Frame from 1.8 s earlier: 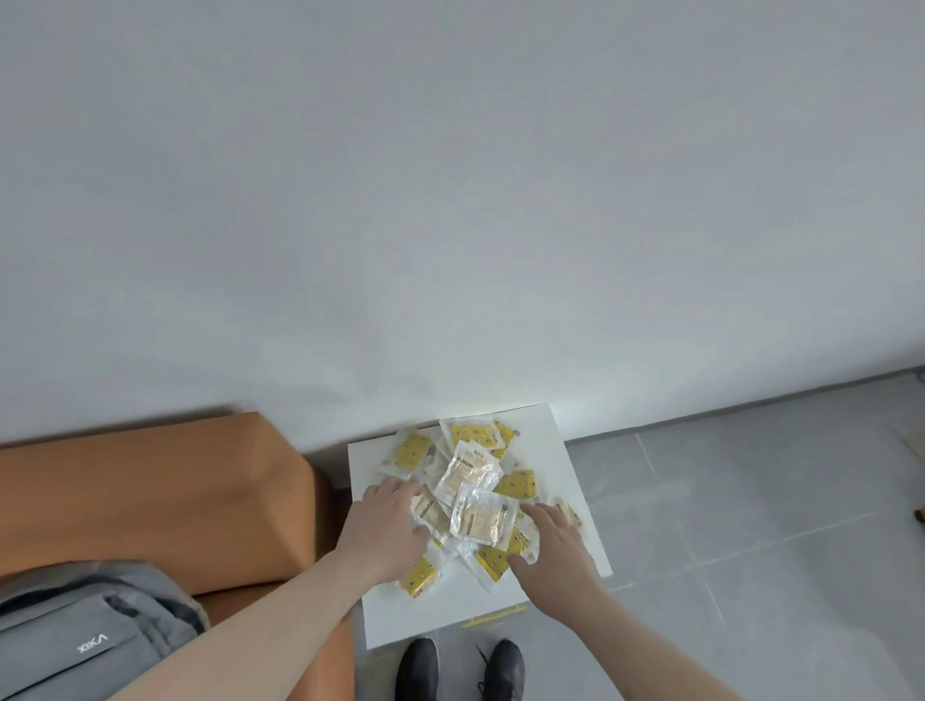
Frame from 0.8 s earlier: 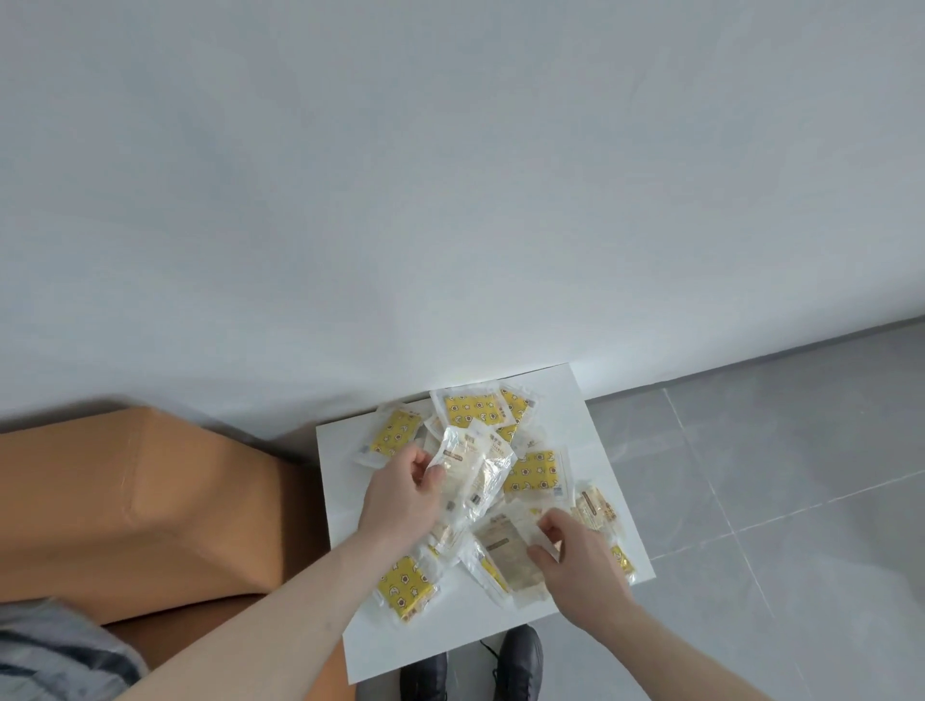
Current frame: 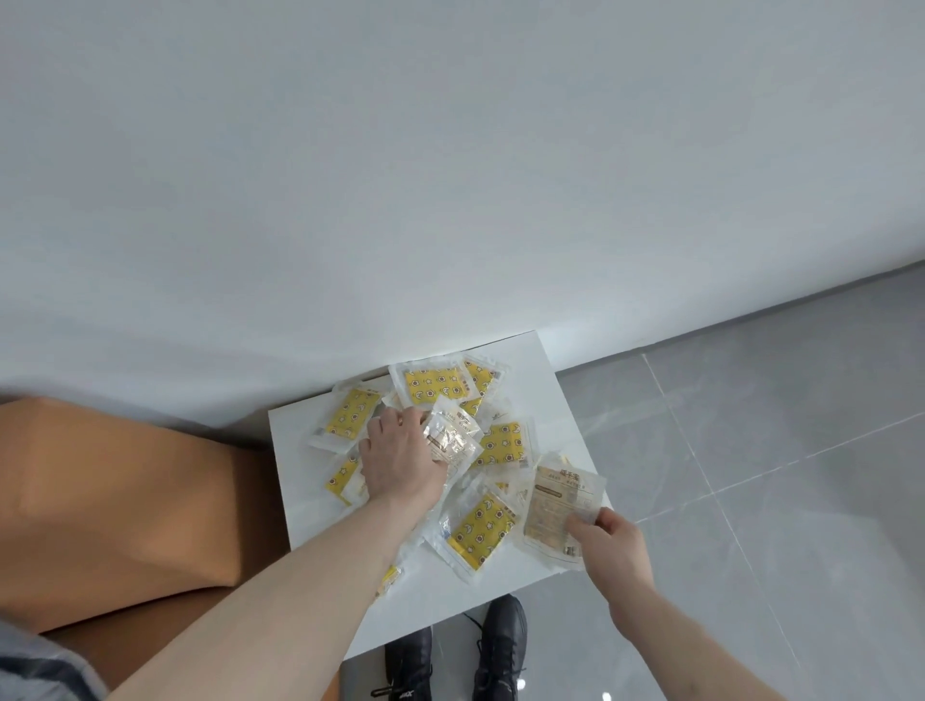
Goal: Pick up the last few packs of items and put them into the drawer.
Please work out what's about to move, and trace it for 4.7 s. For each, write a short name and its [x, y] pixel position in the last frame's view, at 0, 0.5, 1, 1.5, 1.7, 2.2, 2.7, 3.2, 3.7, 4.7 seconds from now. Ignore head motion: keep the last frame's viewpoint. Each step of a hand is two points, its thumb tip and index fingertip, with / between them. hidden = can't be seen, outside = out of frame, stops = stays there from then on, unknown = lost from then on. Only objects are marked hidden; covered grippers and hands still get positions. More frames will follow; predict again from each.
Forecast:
beige snack packets (small bunch): [558, 509] [605, 533] [573, 531] [571, 547] [599, 565] [695, 675] outside hidden hidden hidden
beige snack packets (thick bunch): [448, 432] [450, 453] [495, 527] [491, 537] [479, 559] [480, 685] outside hidden hidden hidden
left hand: [442, 455]/[420, 413] [438, 479]/[431, 473] [494, 544]/[480, 533] [479, 555]/[467, 569] [466, 573]/[450, 591] [465, 687]/[424, 698] outside unknown
right hand: [576, 523]/[567, 514] [630, 546]/[616, 539] [598, 533]/[602, 532] [600, 549]/[606, 546] [624, 562]/[632, 558] [744, 669]/[756, 652] outside unknown

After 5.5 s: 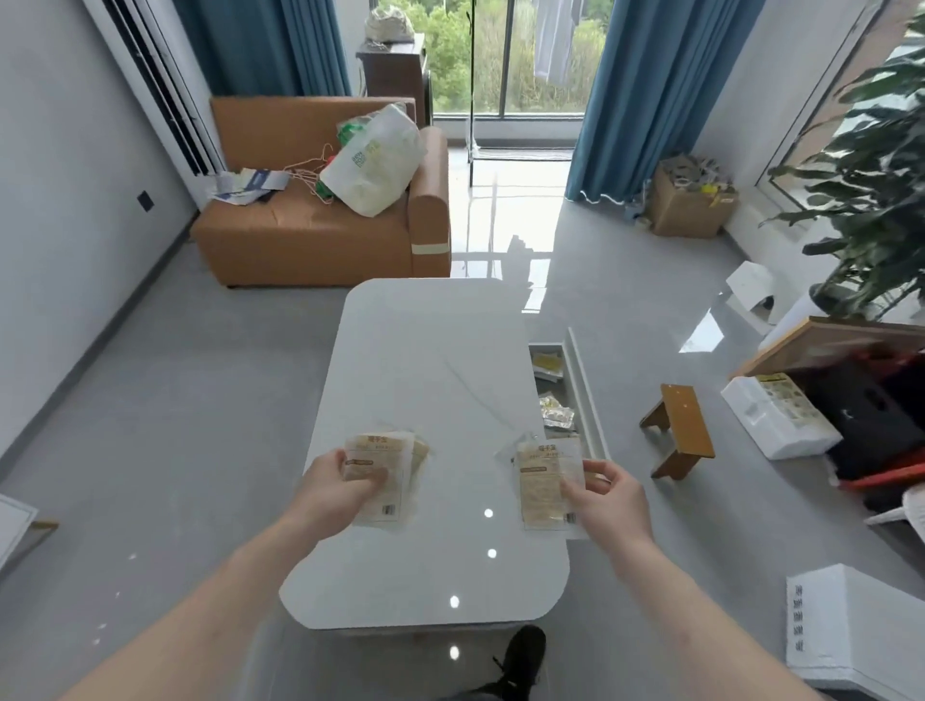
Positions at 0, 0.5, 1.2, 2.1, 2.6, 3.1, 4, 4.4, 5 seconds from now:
beige snack packets (small bunch): [545, 484] [717, 411] [714, 335] [604, 350] [590, 356] [579, 363] [554, 385] stops
beige snack packets (thick bunch): [383, 471] [585, 391] [629, 383] [572, 380] [552, 388] [565, 405] [563, 420] [565, 403] [557, 409]
left hand: [385, 476]/[381, 465] [589, 388]/[584, 386] [633, 381]/[619, 386] [571, 382]/[569, 384] [551, 387]/[550, 394] [565, 404]/[561, 412] [561, 424]/[559, 423] [565, 405]/[564, 406] [558, 411]/[555, 414]
right hand: [558, 475]/[572, 465] [734, 405]/[738, 404] [722, 328]/[729, 323] [607, 344]/[607, 340] [594, 348]/[593, 347] [583, 354]/[581, 354] [562, 373]/[552, 375] [563, 389]/[562, 395] [558, 376]/[547, 377]

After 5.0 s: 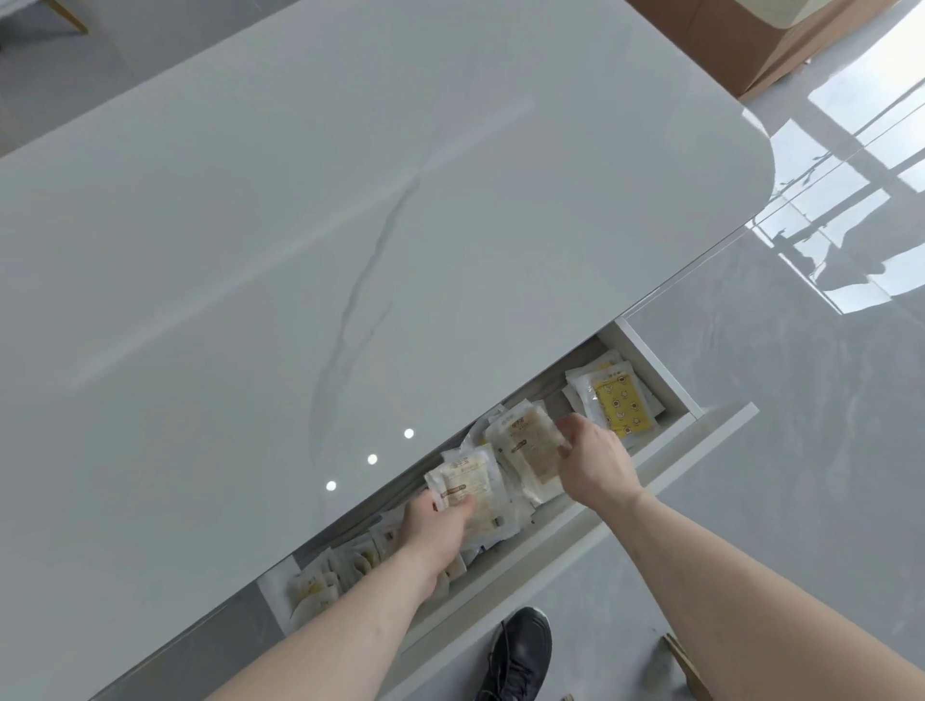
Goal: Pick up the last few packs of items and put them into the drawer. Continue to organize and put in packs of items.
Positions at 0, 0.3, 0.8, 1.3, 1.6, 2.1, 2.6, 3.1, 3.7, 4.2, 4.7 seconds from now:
beige snack packets (thick bunch): [473, 496] [477, 493] [448, 651] hidden hidden hidden hidden hidden hidden hidden hidden
left hand: [471, 498]/[466, 494] [463, 534]/[450, 510] outside unknown
right hand: [574, 451]/[563, 424] [583, 487]/[580, 438] outside/[587, 574] unknown

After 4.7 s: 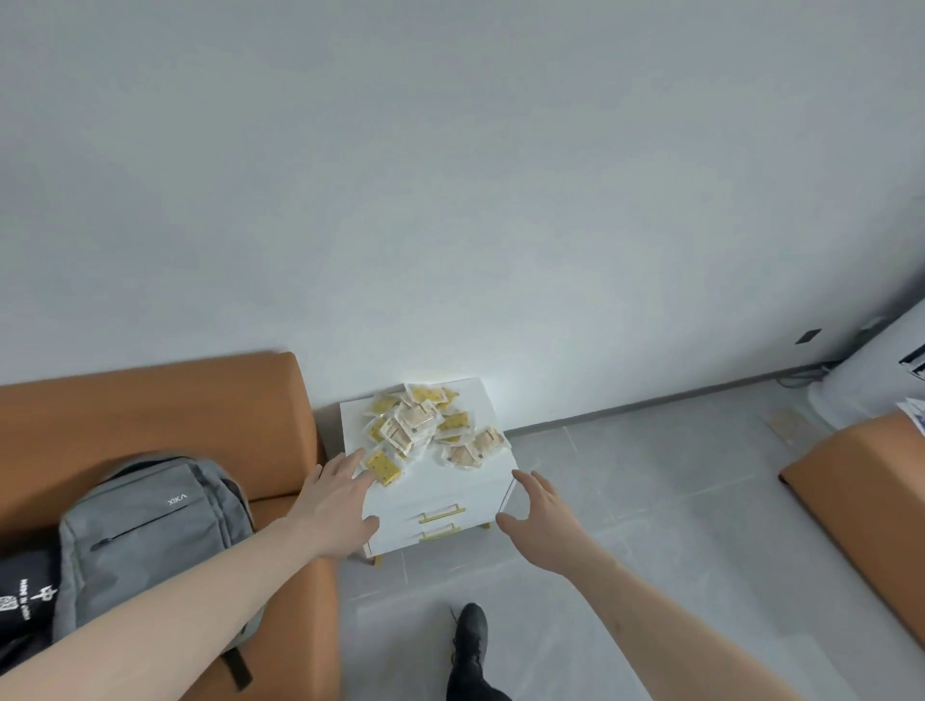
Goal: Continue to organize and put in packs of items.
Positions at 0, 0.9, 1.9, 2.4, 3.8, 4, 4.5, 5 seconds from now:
yellow snack packets (stacked bunch): [383, 467] [382, 461] [362, 465] [374, 404] [364, 395] [363, 387] [415, 408] [511, 468]
yellow snack packets (fanned bunch): [455, 421] [455, 421] [461, 417] [458, 411] [443, 392] [444, 378] [482, 421] [601, 538]
left hand: [379, 509]/[378, 463] [393, 451]/[364, 451] [379, 450]/[373, 446] [386, 394]/[379, 404] [368, 388]/[363, 388] [367, 377]/[358, 375] [421, 393]/[407, 394] [514, 457]/[504, 455]
right hand: [503, 511]/[518, 468] [467, 427]/[476, 413] [471, 421]/[470, 428] [469, 403]/[467, 407] [445, 386]/[446, 393] [447, 376]/[451, 382] [494, 417]/[495, 430] [622, 551]/[614, 560]

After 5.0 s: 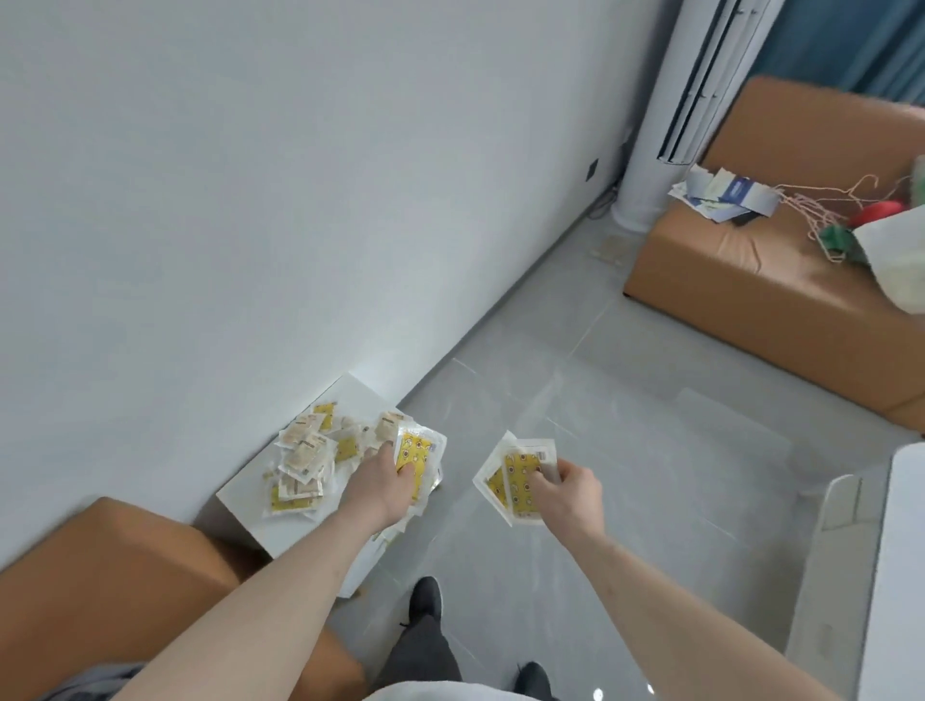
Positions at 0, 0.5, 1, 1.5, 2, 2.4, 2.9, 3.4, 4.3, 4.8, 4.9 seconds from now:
yellow snack packets (stacked bunch): [415, 461] [566, 523] outside outside outside outside hidden outside outside outside outside
yellow snack packets (fanned bunch): [519, 480] [681, 615] outside outside hidden hidden hidden hidden outside outside outside
left hand: [406, 461]/[397, 461] [560, 530]/[553, 531] outside outside outside unknown
right hand: [540, 480]/[538, 493] [707, 626]/[697, 639] outside outside unknown

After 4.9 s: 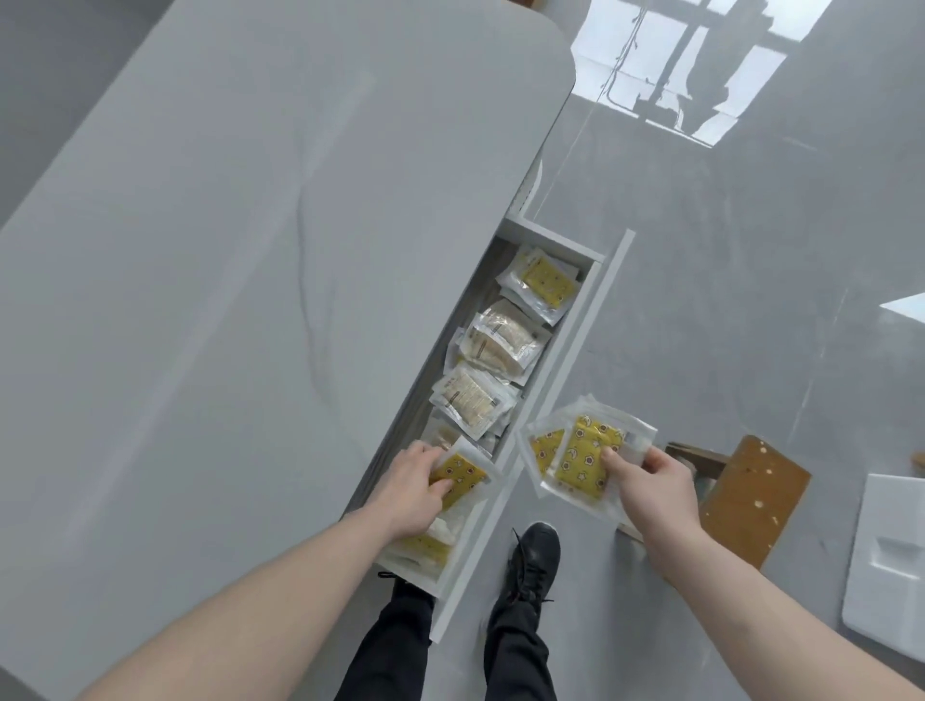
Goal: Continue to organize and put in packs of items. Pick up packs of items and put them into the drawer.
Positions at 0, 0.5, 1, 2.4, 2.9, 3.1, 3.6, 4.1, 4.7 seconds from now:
yellow snack packets (stacked bunch): [460, 477] [435, 469] [418, 505] [436, 480] [436, 480] [436, 480] [436, 480] hidden hidden
yellow snack packets (fanned bunch): [585, 457] [582, 451] [573, 466] [457, 462] hidden hidden hidden hidden hidden
left hand: [451, 478]/[443, 477] [429, 470]/[433, 475] [410, 512]/[414, 508] [332, 412]/[345, 407] [204, 692]/[242, 630] outside unknown
right hand: [606, 448]/[605, 443] [601, 441]/[601, 438] [594, 456]/[593, 449] [479, 461]/[462, 464] [457, 586]/[448, 500] outside/[313, 649] unknown

